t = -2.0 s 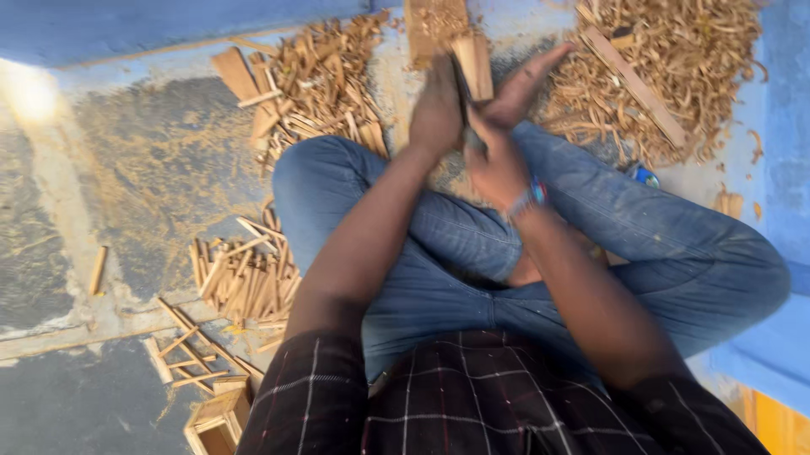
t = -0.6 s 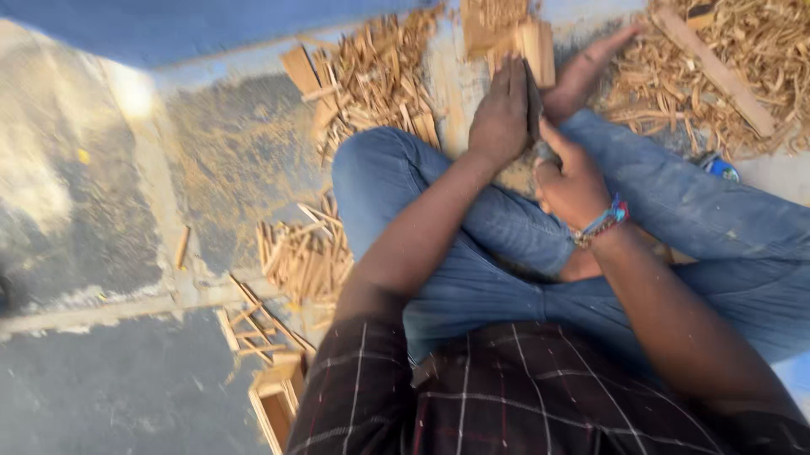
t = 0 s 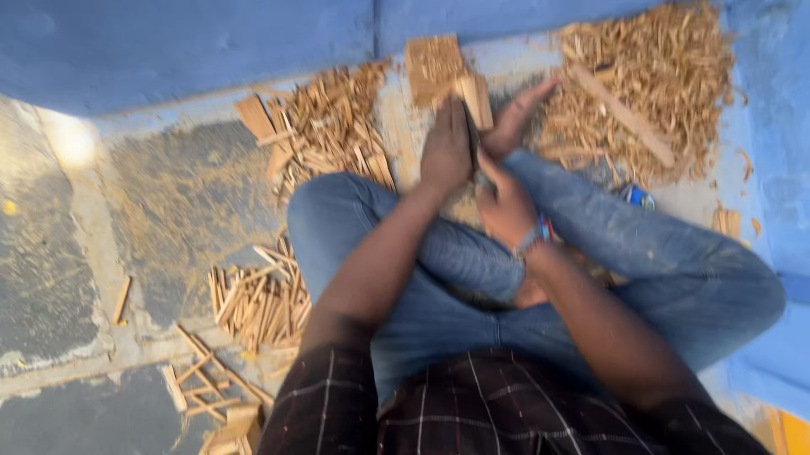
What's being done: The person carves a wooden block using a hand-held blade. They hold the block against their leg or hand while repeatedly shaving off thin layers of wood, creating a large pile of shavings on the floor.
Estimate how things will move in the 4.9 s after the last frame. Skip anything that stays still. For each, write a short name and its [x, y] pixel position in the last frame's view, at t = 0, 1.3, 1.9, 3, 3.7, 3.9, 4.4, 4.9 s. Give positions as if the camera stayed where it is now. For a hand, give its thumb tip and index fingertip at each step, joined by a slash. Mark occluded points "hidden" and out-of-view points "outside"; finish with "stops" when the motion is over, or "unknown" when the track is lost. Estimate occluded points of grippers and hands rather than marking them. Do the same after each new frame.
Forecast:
small rounded wooden block: [470, 101] [464, 106] [459, 94] [458, 109] [458, 104] [470, 94] [451, 109] [464, 115]
wide-bladed chisel: [477, 157] [481, 169] [484, 157] [487, 176] [480, 171] [478, 133] [479, 149] [522, 195]
left hand: [469, 147]/[452, 108] [469, 140]/[450, 94] [465, 130]/[459, 85] [463, 153]/[460, 112] [466, 132]/[466, 90] [462, 130]/[458, 91] [466, 142]/[470, 93] [457, 156]/[454, 92]
right hand: [483, 193]/[478, 156] [483, 196]/[476, 158] [488, 189]/[483, 149] [483, 191]/[486, 160] [481, 185]/[479, 152] [481, 176]/[483, 139] [485, 176]/[484, 150] [522, 226]/[526, 196]

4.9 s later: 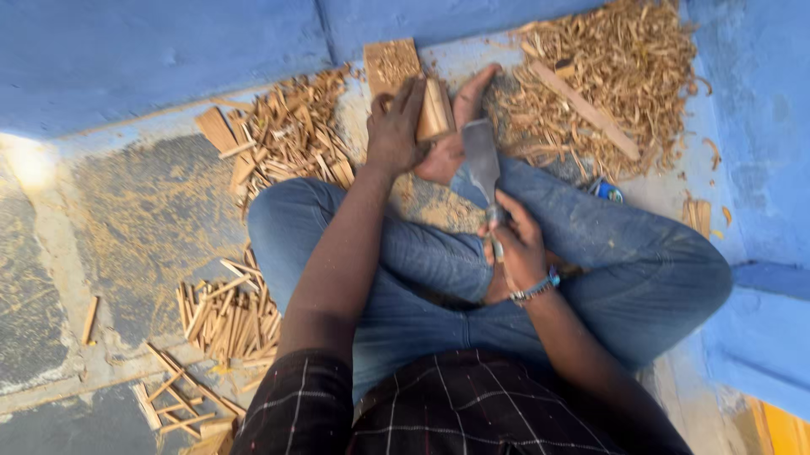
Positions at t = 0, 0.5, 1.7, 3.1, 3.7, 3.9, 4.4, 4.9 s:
small rounded wooden block: [429, 109] [385, 110] [402, 99] [403, 103] [404, 106] [396, 110] [398, 96] [398, 93]
wide-bladed chisel: [489, 187] [490, 175] [453, 173] [433, 138] [436, 149] [429, 159] [428, 150] [424, 115]
left hand: [425, 151]/[416, 86] [415, 131]/[376, 80] [406, 133]/[382, 98] [418, 136]/[376, 81] [420, 125]/[375, 79] [421, 118]/[372, 77] [423, 114]/[373, 94] [423, 114]/[397, 108]
right hand: [489, 218]/[493, 187] [488, 209]/[492, 181] [466, 214]/[456, 185] [435, 175]/[432, 135] [443, 185]/[441, 149] [433, 190]/[435, 152] [432, 194]/[433, 156] [429, 163]/[431, 124]

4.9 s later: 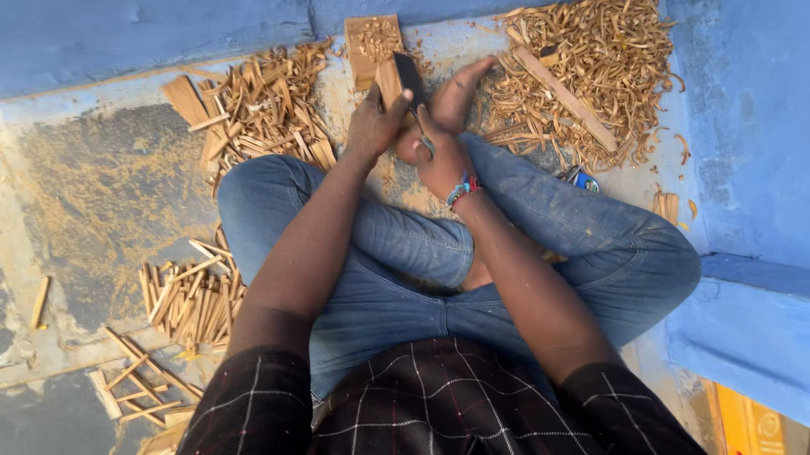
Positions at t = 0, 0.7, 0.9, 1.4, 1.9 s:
wide-bladed chisel: [416, 105] [421, 151] [406, 114] [409, 108] [439, 112]
left hand: [415, 105]/[388, 98] [410, 114]/[372, 96] [397, 93]/[398, 104] [394, 76]/[391, 104] [398, 108]/[371, 50]
right hand: [420, 155]/[423, 114] [433, 198]/[429, 150] [416, 167]/[412, 120] [421, 153]/[416, 112] [440, 145]/[448, 114]

